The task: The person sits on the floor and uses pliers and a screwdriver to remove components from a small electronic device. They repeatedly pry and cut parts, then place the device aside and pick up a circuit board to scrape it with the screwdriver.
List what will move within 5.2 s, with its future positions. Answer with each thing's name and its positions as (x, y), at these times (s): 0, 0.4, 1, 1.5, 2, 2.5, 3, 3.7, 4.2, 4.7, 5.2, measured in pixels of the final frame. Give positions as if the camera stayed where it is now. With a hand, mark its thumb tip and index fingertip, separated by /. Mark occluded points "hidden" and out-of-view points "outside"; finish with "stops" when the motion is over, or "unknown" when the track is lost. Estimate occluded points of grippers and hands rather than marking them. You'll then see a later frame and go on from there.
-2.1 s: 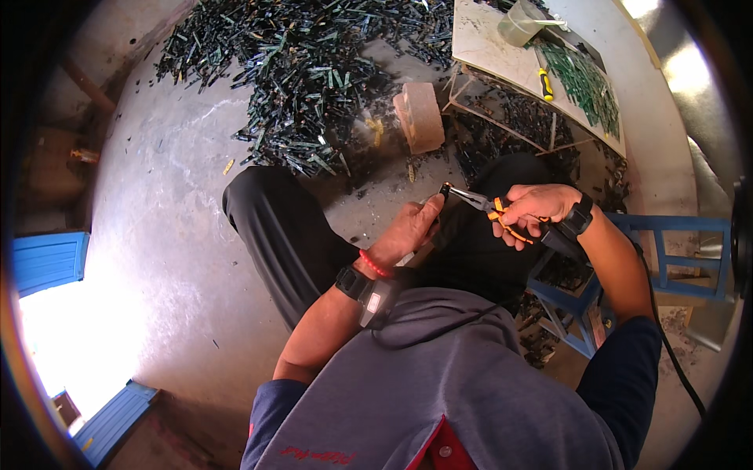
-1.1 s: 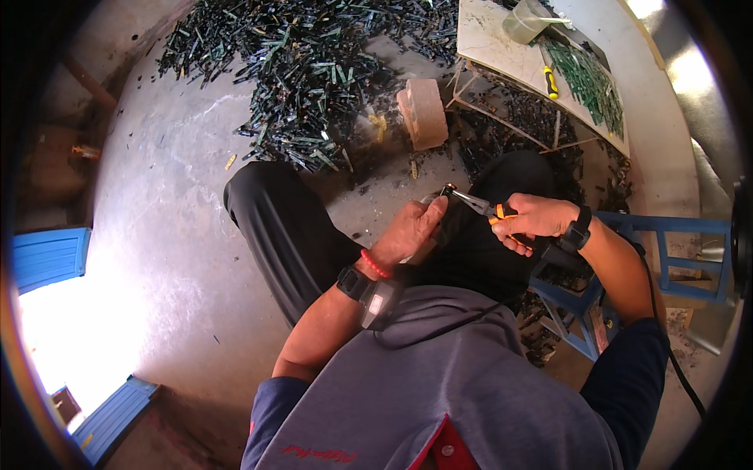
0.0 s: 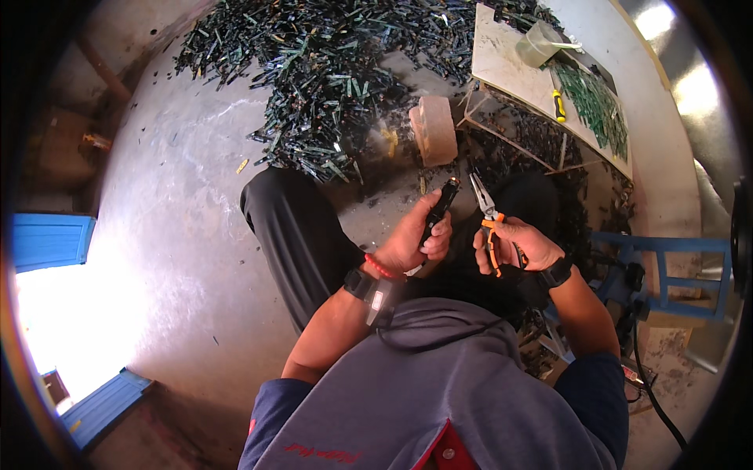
left hand: (435, 191)/(431, 232) (433, 190)/(431, 230) (435, 191)/(433, 230) (441, 195)/(434, 238) (446, 219)/(439, 220) (445, 201)/(434, 240) stops
right hand: (495, 222)/(481, 241) (497, 231)/(505, 242) (488, 230)/(502, 231) (493, 229)/(509, 226) (498, 230)/(516, 238) (497, 228)/(516, 236) (497, 231)/(513, 240) (494, 236)/(495, 253) (494, 235)/(505, 244) (496, 230)/(514, 240) (493, 231)/(506, 241)

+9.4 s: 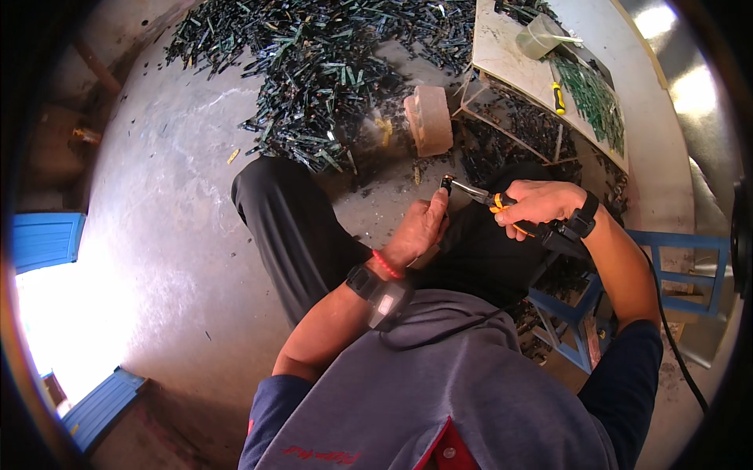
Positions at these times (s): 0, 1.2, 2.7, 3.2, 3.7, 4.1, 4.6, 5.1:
orange and black long-nose pliers: (495, 202) (476, 223) (484, 193) (477, 197) (514, 148) (527, 78) (521, 66) (521, 53)
black plastic strip with green circuit board: (441, 203) (436, 202) hidden (426, 196) (427, 190) (433, 182) (423, 106) (414, 91)
right hand: (500, 221)/(511, 228) (481, 228)/(474, 252) (490, 206)/(497, 194) (472, 208)/(478, 208) (511, 160)/(506, 167) (521, 91)/(535, 94) (517, 74)/(532, 78) (421, 124)/(428, 76)

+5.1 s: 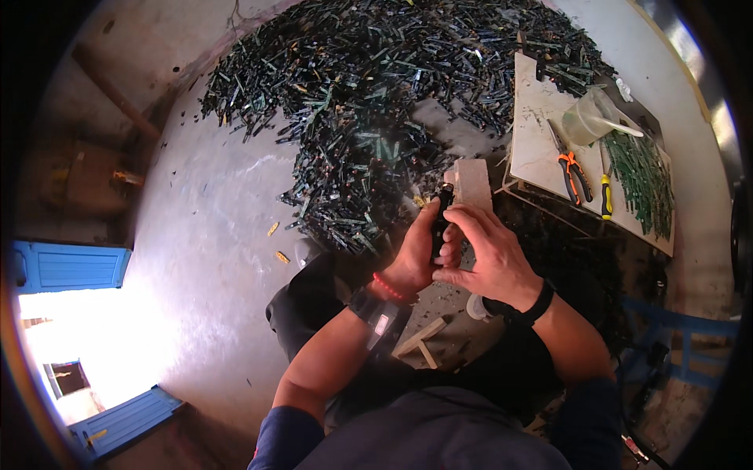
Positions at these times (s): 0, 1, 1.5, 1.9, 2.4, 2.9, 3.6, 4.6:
black plastic strip with green circuit board: (440, 221) (470, 208) (476, 206) (485, 200) (482, 202) (481, 202) (487, 200) (474, 214)
left hand: (435, 201)/(444, 234) (431, 201)/(448, 243) (433, 195)/(446, 233) (440, 199)/(458, 225) (433, 192)/(457, 230) (444, 197)/(459, 236) (457, 203)/(462, 244) (454, 211)/(454, 256)
right hand: (444, 268)/(453, 215) (500, 197)/(484, 196) (518, 200)/(497, 194) (522, 196)/(501, 183) (521, 194)/(502, 183) (517, 184)/(503, 186) (509, 190)/(496, 198) (499, 191)/(486, 190)

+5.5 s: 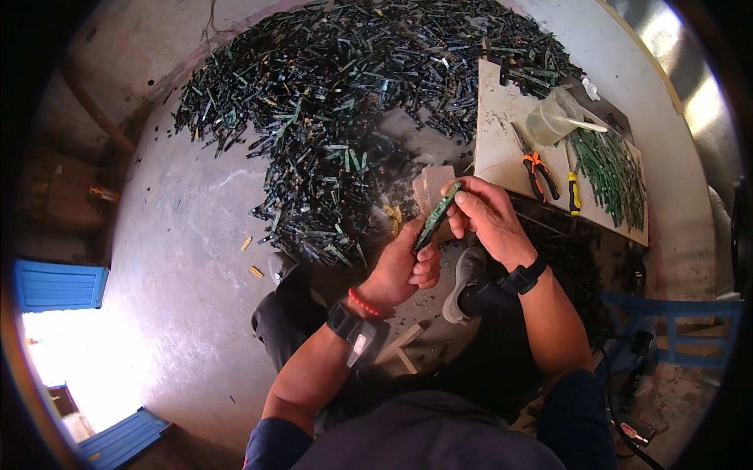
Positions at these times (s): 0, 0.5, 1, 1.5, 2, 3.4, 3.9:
black plastic strip with green circuit board: (437, 216) (442, 221) (438, 220) (427, 230) (433, 241) (437, 219) (437, 222)
yellow and black screwdriver: (573, 180) (573, 180) (573, 180) (573, 180) (573, 180) (572, 178) (583, 195)
left hand: (415, 214)/(420, 256) (422, 221)/(420, 261) (417, 218)/(421, 257) (407, 224)/(417, 253) (412, 233)/(421, 265) (416, 218)/(417, 250) (417, 220)/(417, 253)
right hand: (459, 193)/(445, 193) (466, 201)/(452, 202) (460, 201)/(448, 200) (449, 217)/(433, 211) (458, 224)/(441, 219) (565, 188)/(577, 180) (599, 206)/(593, 198)

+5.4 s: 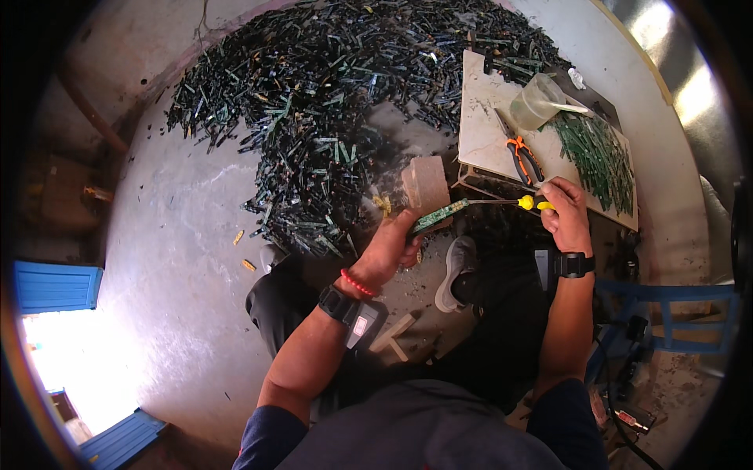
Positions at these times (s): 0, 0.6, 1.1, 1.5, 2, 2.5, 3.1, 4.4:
black plastic strip with green circuit board: (438, 216) (441, 230) (430, 235) (423, 219) (402, 220) (379, 216) (357, 211) (349, 208)
yellow and black screwdriver: (526, 203) (510, 219) (494, 236) (482, 234) (462, 240) (439, 246) (408, 252) (394, 254)
left hand: (414, 209)/(412, 237) (418, 229)/(425, 238) (412, 233)/(419, 240) (397, 215)/(405, 221) (363, 183)/(378, 211) (342, 167)/(358, 190) (325, 170)/(338, 188) (321, 178)/(332, 191)
right hand: (545, 184)/(541, 194) (522, 204)/(524, 212) (501, 235)/(496, 229) (489, 234)/(484, 236) (472, 238)/(467, 241) (453, 241)/(446, 253) (414, 260)/(416, 249) (402, 255)/(397, 251)

